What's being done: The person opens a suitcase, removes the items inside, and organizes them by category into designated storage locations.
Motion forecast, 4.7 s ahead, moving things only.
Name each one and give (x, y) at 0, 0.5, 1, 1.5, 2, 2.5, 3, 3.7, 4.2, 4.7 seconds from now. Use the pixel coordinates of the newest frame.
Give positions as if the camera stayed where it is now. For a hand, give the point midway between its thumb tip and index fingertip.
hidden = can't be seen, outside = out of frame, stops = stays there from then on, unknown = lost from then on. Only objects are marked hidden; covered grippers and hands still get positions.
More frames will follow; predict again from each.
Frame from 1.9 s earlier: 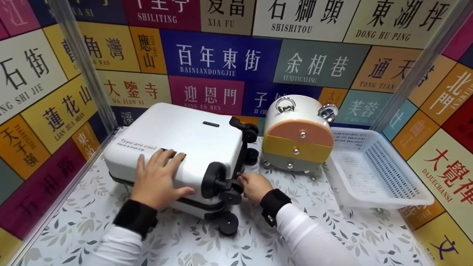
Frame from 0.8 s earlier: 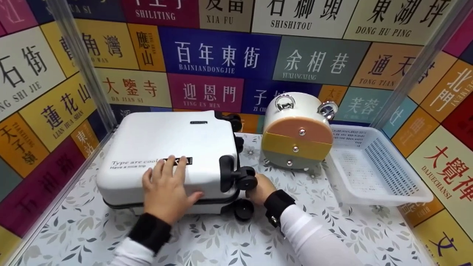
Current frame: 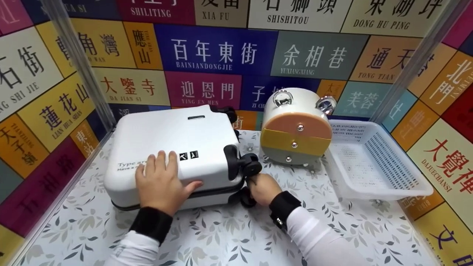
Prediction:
left hand: (192, 164) (169, 165) (167, 166) (176, 166) (170, 167) (178, 174) (184, 177) (190, 181) (189, 177) (187, 174)
right hand: (253, 179) (254, 181) (253, 186) (246, 188) (245, 183) (250, 172) (244, 174) (246, 172) (247, 174) (250, 174)

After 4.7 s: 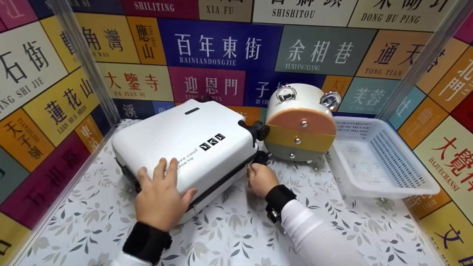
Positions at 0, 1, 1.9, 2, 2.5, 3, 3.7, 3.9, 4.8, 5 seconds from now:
white hard-shell suitcase: (186, 153) (185, 150) (186, 152) (186, 152) (183, 153) (181, 154) (181, 155) (180, 155) (174, 155) (170, 152)
left hand: (190, 169) (180, 161) (255, 142) (255, 147) (238, 175) (242, 188) (198, 206) (196, 210) (138, 188) (120, 169)
right hand: (253, 170) (267, 175) (282, 162) (283, 163) (283, 163) (282, 163) (285, 163) stops

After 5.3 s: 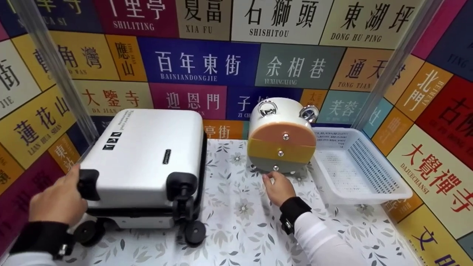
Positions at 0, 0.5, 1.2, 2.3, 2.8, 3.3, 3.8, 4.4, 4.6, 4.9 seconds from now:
white hard-shell suitcase: (145, 168) (146, 168) (144, 170) (146, 170) (146, 171) (169, 169) (186, 168) (199, 167) stops
left hand: (85, 176) (119, 173) (180, 187) (171, 181) (176, 181) (200, 183) (203, 186) (218, 187) stops
right hand: (269, 173) (268, 175) (266, 177) (207, 192) (211, 190) (233, 189) (249, 191) (262, 186) (264, 187) (263, 191)

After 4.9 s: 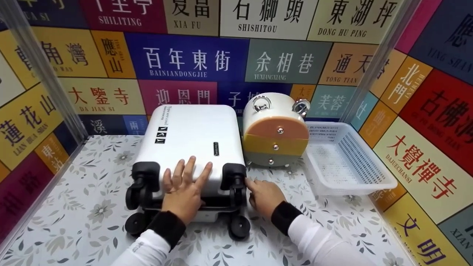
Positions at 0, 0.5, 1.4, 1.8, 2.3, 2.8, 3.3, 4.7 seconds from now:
white hard-shell suitcase: (192, 163) (191, 163) (187, 162) (188, 163) (186, 164) (184, 163) (182, 160) (175, 159)
left hand: (211, 180) (204, 175) (194, 186) (183, 184) (173, 183) (169, 178) (160, 175) (131, 167)
right hand: (254, 185) (249, 199) (250, 196) stops

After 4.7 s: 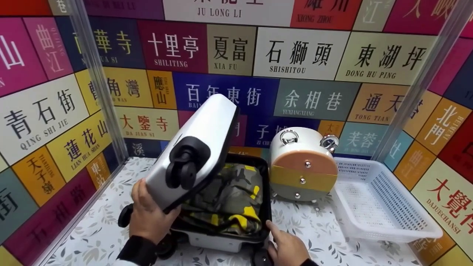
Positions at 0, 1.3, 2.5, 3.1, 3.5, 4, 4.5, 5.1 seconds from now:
white hard-shell suitcase: (205, 185) (191, 182) (171, 191) (168, 199) stops
gray and yellow camouflage garment: (228, 199) (228, 199) (228, 199) (228, 199) (228, 199) (215, 195) (219, 192) (221, 192)
left hand: (167, 188) (149, 185) (120, 197) (125, 207) (162, 185) (191, 187) (192, 181) (193, 183)
right hand: (273, 228) (272, 229) (272, 230) (273, 221) (263, 188) (253, 185) (256, 185) (256, 191)

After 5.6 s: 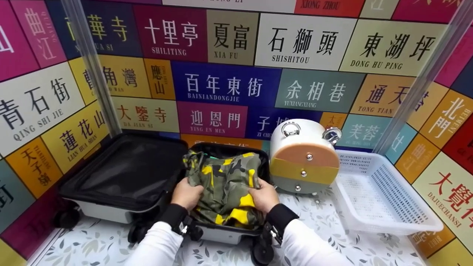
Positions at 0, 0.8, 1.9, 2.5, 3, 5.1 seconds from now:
gray and yellow camouflage garment: (223, 188) (237, 183) (247, 170) (270, 173) (282, 170) hidden
left hand: (203, 181) (226, 179) (226, 164) (249, 164) (268, 173) (209, 184)
right hand: (254, 178) (238, 184) (274, 176) (305, 179) (290, 180) unknown

